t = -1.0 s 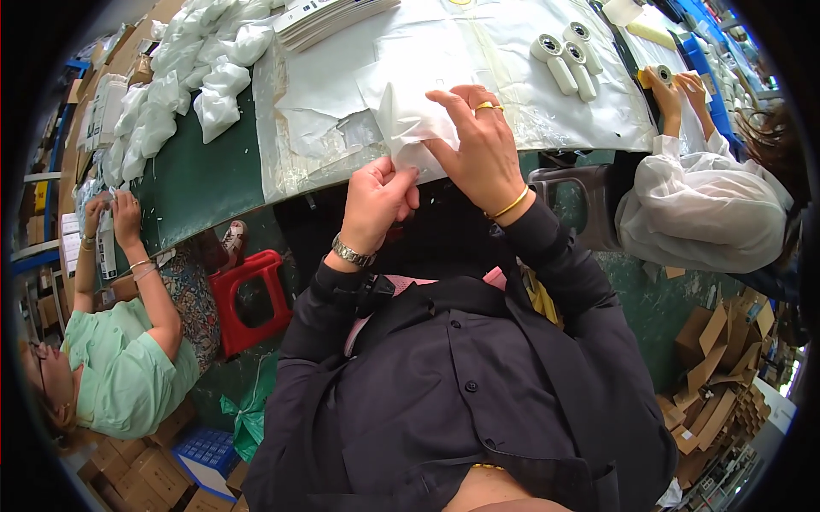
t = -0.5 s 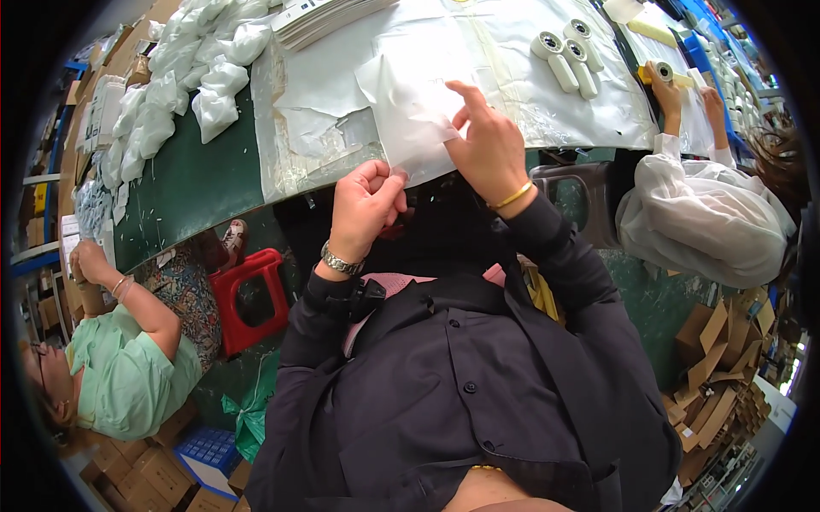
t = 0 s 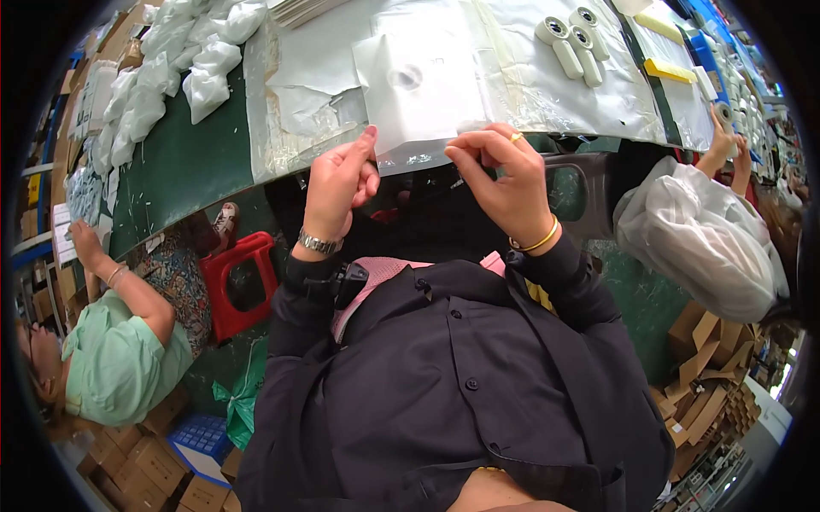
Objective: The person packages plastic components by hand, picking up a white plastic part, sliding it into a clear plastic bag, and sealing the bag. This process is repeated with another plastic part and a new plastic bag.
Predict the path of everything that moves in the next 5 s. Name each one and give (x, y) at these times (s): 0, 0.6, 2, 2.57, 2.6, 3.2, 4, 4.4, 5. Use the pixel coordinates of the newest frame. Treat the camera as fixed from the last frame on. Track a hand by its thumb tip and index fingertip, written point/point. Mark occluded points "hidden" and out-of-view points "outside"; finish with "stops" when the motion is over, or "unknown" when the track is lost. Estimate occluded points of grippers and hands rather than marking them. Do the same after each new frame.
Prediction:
translucent plastic bag containing a white part: (414, 109) (396, 101) (397, 118) (397, 126) (397, 126) (392, 108) (393, 104) (392, 106) (380, 93)
left hand: (378, 141)/(381, 160) (378, 145)/(386, 167) (363, 154)/(367, 175) (351, 156)/(346, 129) (357, 156)/(355, 128) (376, 118)/(367, 119) (359, 93)/(349, 104) (355, 93)/(343, 99) (400, 103)/(364, 78)
right hand: (453, 154)/(455, 139) (387, 169)/(398, 156) (475, 156)/(477, 150) (464, 155)/(449, 130) (458, 154)/(442, 131) (424, 111)/(430, 109) (423, 91)/(441, 108) (424, 91)/(440, 101) (445, 79)/(449, 74)

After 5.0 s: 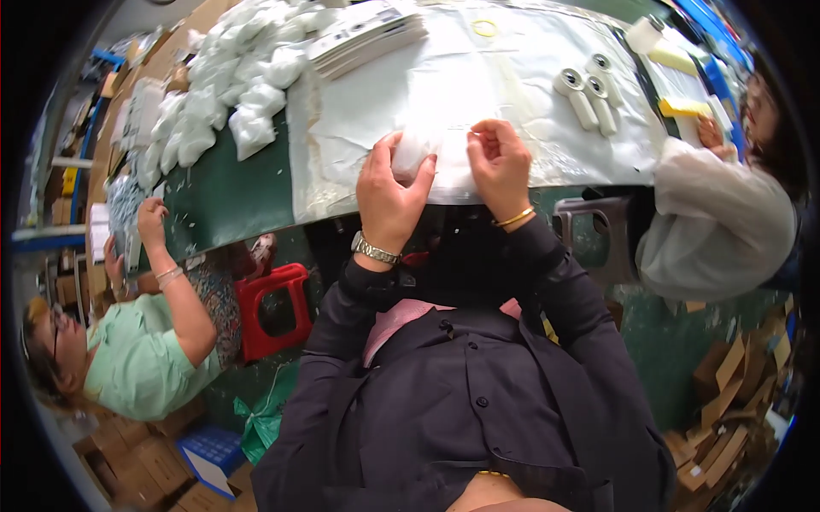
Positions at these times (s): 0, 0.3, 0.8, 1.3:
translucent plastic bag containing a white part: (410, 151) (264, 139) (231, 163) (236, 167)
left hand: (430, 159)/(397, 134) (278, 161)/(267, 156) (252, 166)/(215, 175) (393, 181)/(383, 155)
right hand: (470, 135)/(474, 131) (473, 136)/(476, 132) (476, 132)/(479, 122) (560, 89)/(575, 89)

